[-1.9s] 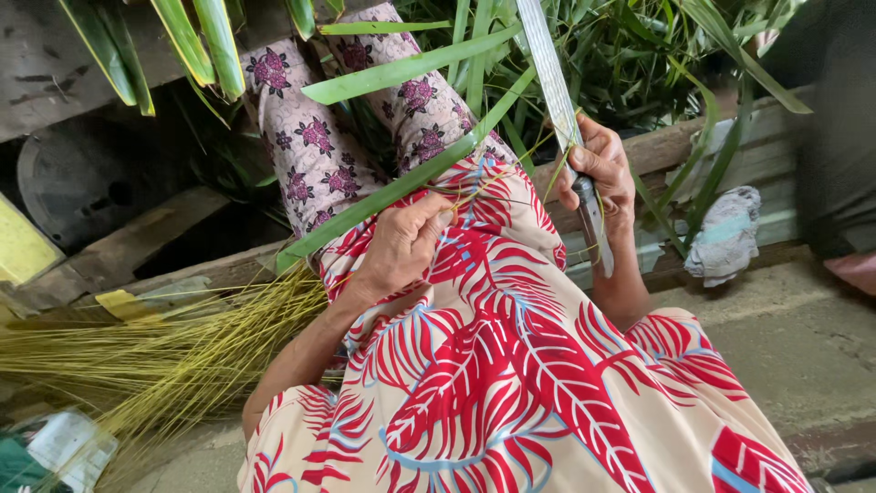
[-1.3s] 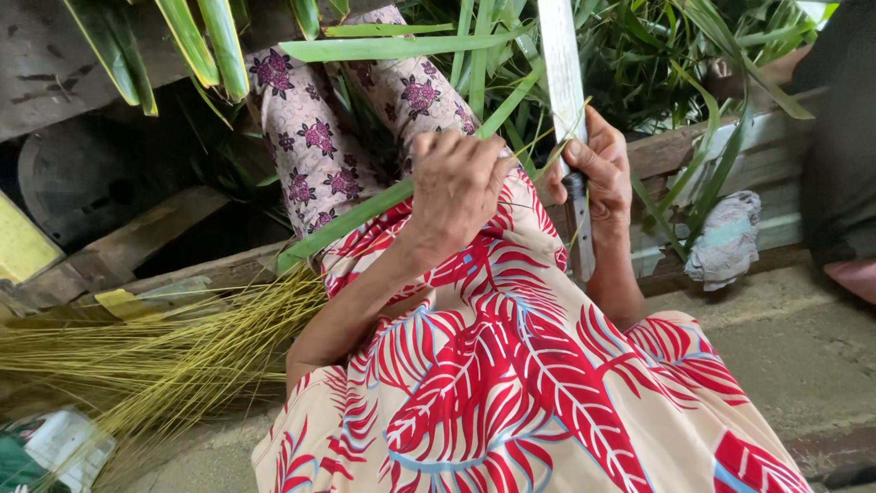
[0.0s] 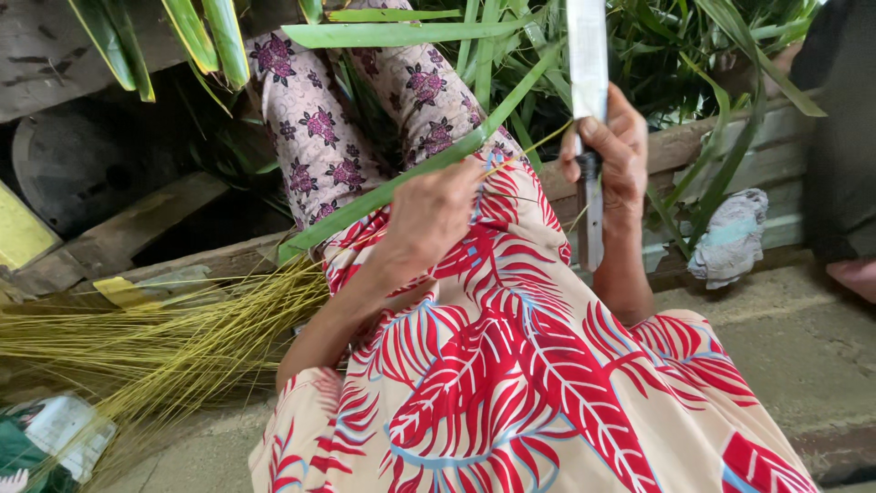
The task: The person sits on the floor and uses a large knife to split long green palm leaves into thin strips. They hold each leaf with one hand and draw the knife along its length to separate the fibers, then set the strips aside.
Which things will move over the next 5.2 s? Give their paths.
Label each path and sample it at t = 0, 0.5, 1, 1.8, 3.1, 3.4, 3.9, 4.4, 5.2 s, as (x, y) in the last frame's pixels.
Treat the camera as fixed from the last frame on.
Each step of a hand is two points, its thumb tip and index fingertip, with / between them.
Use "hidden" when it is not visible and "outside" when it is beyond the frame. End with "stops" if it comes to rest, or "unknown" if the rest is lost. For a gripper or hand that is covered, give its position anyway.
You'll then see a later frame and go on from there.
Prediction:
large knife with dark handle: (589, 110) (581, 122) (596, 123) (583, 83) (637, 29) outside outside (555, 15) (467, 24)
thin yellow-green leaf midrib: (531, 145) (280, 286) hidden hidden hidden hidden hidden hidden hidden
long green leaf strip: (427, 168) (427, 168) (427, 168) (427, 158) (425, 78) stops
long green palm leaf: hidden hidden hidden hidden hidden outside (385, 24) (379, 79) (571, 73)
left hand: (470, 181)/(477, 175) (281, 286)/(290, 278) (288, 318)/(290, 317) (395, 194)/(386, 163) unknown
right hand: (580, 122)/(577, 90) (627, 175)/(624, 149) (607, 116)/(608, 133) (601, 125)/(598, 117) (629, 85)/(629, 79) outside outside (568, 85)/(566, 68) (565, 152)/(567, 152)

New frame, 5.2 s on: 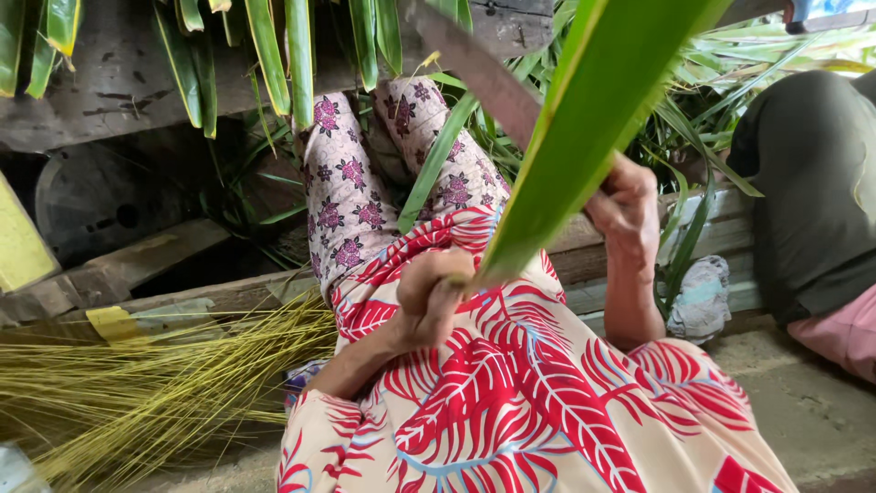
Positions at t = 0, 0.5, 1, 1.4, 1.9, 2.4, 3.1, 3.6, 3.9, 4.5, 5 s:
large knife with dark handle: (495, 90) (561, 148) (582, 183) (502, 160) (509, 158) (500, 167) (491, 150) (482, 141) (475, 142) (493, 146) (498, 127)
long green palm leaf: (582, 123) (536, 112) (512, 126) (583, 115) (569, 110) (561, 111) (562, 99) (574, 91) (580, 100) (575, 118) (581, 110)
left hand: (455, 280)/(467, 299) (459, 214)/(464, 225) (450, 208)/(447, 220) (492, 196)/(499, 212) (499, 184)/(501, 203) (500, 185)/(503, 197) (497, 168)/(494, 178) (477, 168)/(473, 163) (466, 169)/(470, 166) (468, 190)/(470, 199) (502, 200)/(503, 153)
right hand: (569, 192)/(571, 192) (568, 198)/(569, 197) (578, 230)/(581, 235) (526, 220)/(504, 185) (516, 208)/(489, 174) (509, 215)/(489, 172) (501, 200)/(492, 164) (485, 184)/(475, 147) (486, 191)/(482, 157) (495, 195)/(495, 166) (496, 177)/(500, 151)

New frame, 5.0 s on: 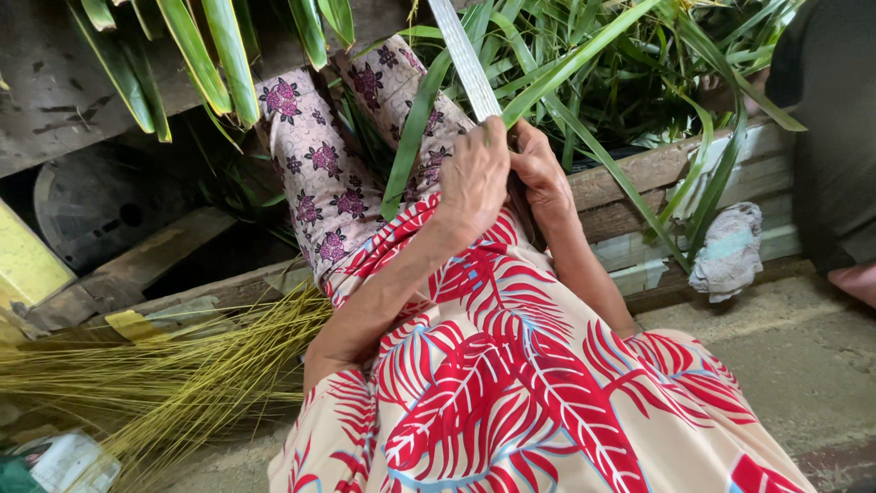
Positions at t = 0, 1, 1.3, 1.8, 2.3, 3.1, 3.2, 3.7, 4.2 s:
large knife with dark handle: (479, 93) (479, 109) (473, 111) (485, 118) (484, 118) (533, 124) (535, 122) (569, 120) (573, 119)
long green palm leaf: (575, 60) (583, 76) (588, 83) (602, 83) (604, 88) (601, 108) (598, 112) (601, 138) (607, 135)
left hand: (494, 172)/(488, 122) (505, 174)/(505, 162) (497, 157)/(498, 149) (503, 176)/(507, 159) (493, 153)/(499, 151) (499, 171)/(489, 156) (522, 187)/(503, 149) (568, 179)/(568, 180) (554, 184)/(561, 177)
right hand: (482, 151)/(484, 120) (497, 197)/(498, 143) (486, 190)/(487, 149) (499, 198)/(500, 163) (497, 189)/(495, 164) (528, 173)/(527, 141) (533, 180)/(532, 149) (556, 205)/(550, 153) (557, 203)/(552, 155)

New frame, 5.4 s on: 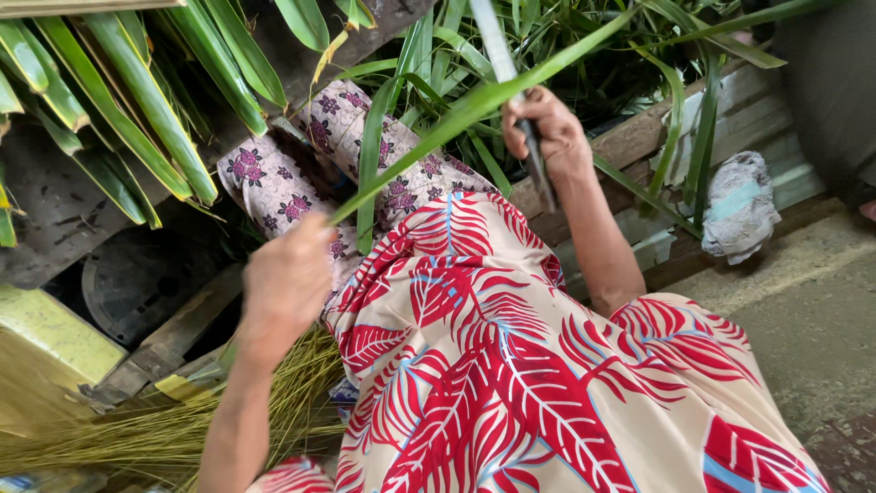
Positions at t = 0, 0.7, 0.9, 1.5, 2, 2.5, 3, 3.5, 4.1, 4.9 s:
large knife with dark handle: (506, 75) (567, 94) (566, 109) (473, 123) (494, 128) (511, 120) (518, 113) (527, 83) (505, 104) (457, 101)
long green palm leaf: (479, 107) (448, 98) (442, 132) (459, 167) (465, 150) (485, 146) (488, 153) (493, 126) hidden hidden
green palm leaf with yellow base strip: hidden hidden hidden hidden hidden hidden hidden hidden (316, 49) (339, 64)
left hand: (321, 236)/(320, 241) (426, 128)/(434, 132) (439, 156)/(448, 133) (451, 168)/(451, 162) (458, 172)/(462, 176) (470, 164)/(473, 169) (465, 188)/(472, 187) (481, 95)/(475, 87) (335, 36)/(298, 30) (365, 82)/(347, 53)
right hand: (506, 103)/(519, 98) (557, 111)/(564, 110) (552, 141)/(556, 130) (471, 156)/(456, 126) (488, 146)/(475, 125) (492, 150)/(508, 142) (502, 128)/(508, 108) (514, 107)/(518, 76) (513, 157)/(518, 146) (473, 141)/(476, 135)

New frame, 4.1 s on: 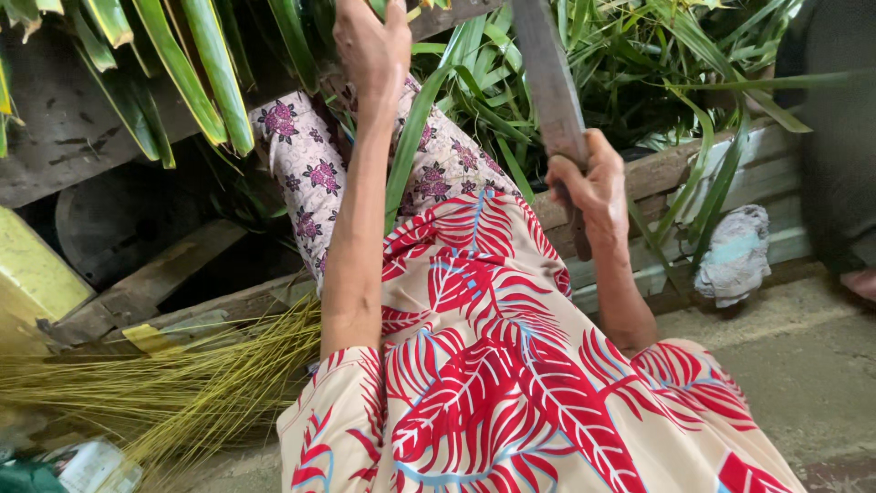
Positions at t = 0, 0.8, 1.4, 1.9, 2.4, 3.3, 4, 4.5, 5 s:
large knife with dark handle: (558, 107) (515, 94) (490, 117) (485, 84) (502, 99) (497, 84) (485, 81) (486, 56) (506, 136)
green palm leaf with yellow base strip: (376, 8) (406, 28) (432, 45) (436, 42) (423, 40) (406, 55) (407, 50) (420, 39) (403, 25)
broad green palm leaf: hidden (417, 26) (439, 45) (443, 45) (442, 51) (436, 73) (426, 72) (431, 54) (413, 40)
left hand: outside (430, 53)/(415, 20) (462, 81)/(446, 50) (462, 73)/(454, 64) (436, 70)/(445, 69) (421, 97)/(428, 95) (437, 86)/(436, 84) (440, 61)/(443, 61) (432, 34)/(434, 36)
right hand: (555, 161)/(562, 152) (522, 137)/(526, 131) (460, 74)/(453, 65) (464, 69)/(472, 50) (470, 51)/(480, 22) (471, 91)/(480, 71) (460, 92)/(469, 69) (465, 66)/(479, 40) (534, 197)/(527, 161)

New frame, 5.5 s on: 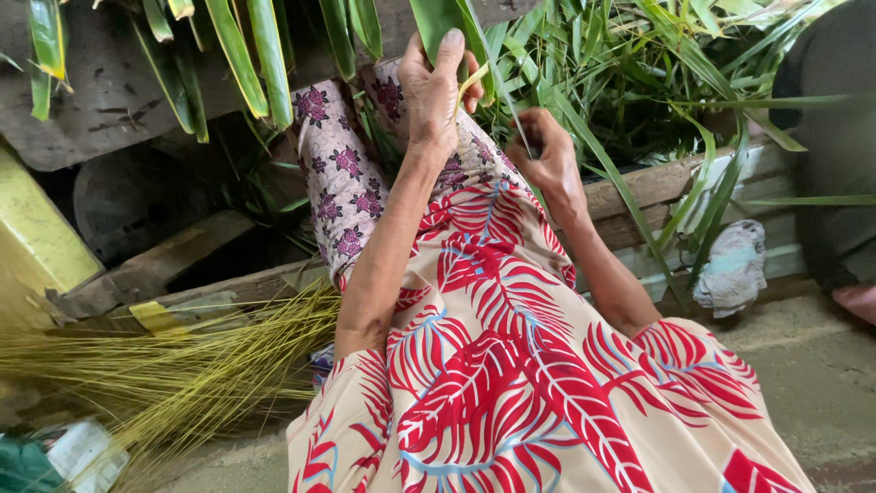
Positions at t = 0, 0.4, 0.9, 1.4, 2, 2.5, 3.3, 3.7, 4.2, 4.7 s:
large knife with dark handle: (504, 93) (510, 125) (579, 89) (506, 139) (472, 64) (511, 103) (484, 106) (356, 156) (339, 184) (354, 183)
green palm leaf with yellow base strip: (434, 23) (427, 24) (413, 25) (395, 21) (418, 16) outside (397, 68) (396, 62) (471, 70) (532, 70)
left hand: (457, 35)/(458, 34) (451, 31)/(454, 34) (430, 39)/(426, 36) (415, 49)/(418, 49) (433, 14)/(467, 20) outside/(446, 14) (375, 131)/(416, 137) (401, 183)/(409, 195) (411, 206)/(420, 232) (427, 218)/(441, 201)
right hand: (515, 149)/(512, 128) (524, 188)/(524, 165) (545, 166)/(542, 156) (532, 204)/(542, 177) (489, 143)/(502, 117) (529, 175)/(525, 171) (514, 192)/(526, 183) (441, 229)/(434, 191) (418, 254)/(391, 182) (431, 271)/(401, 202)

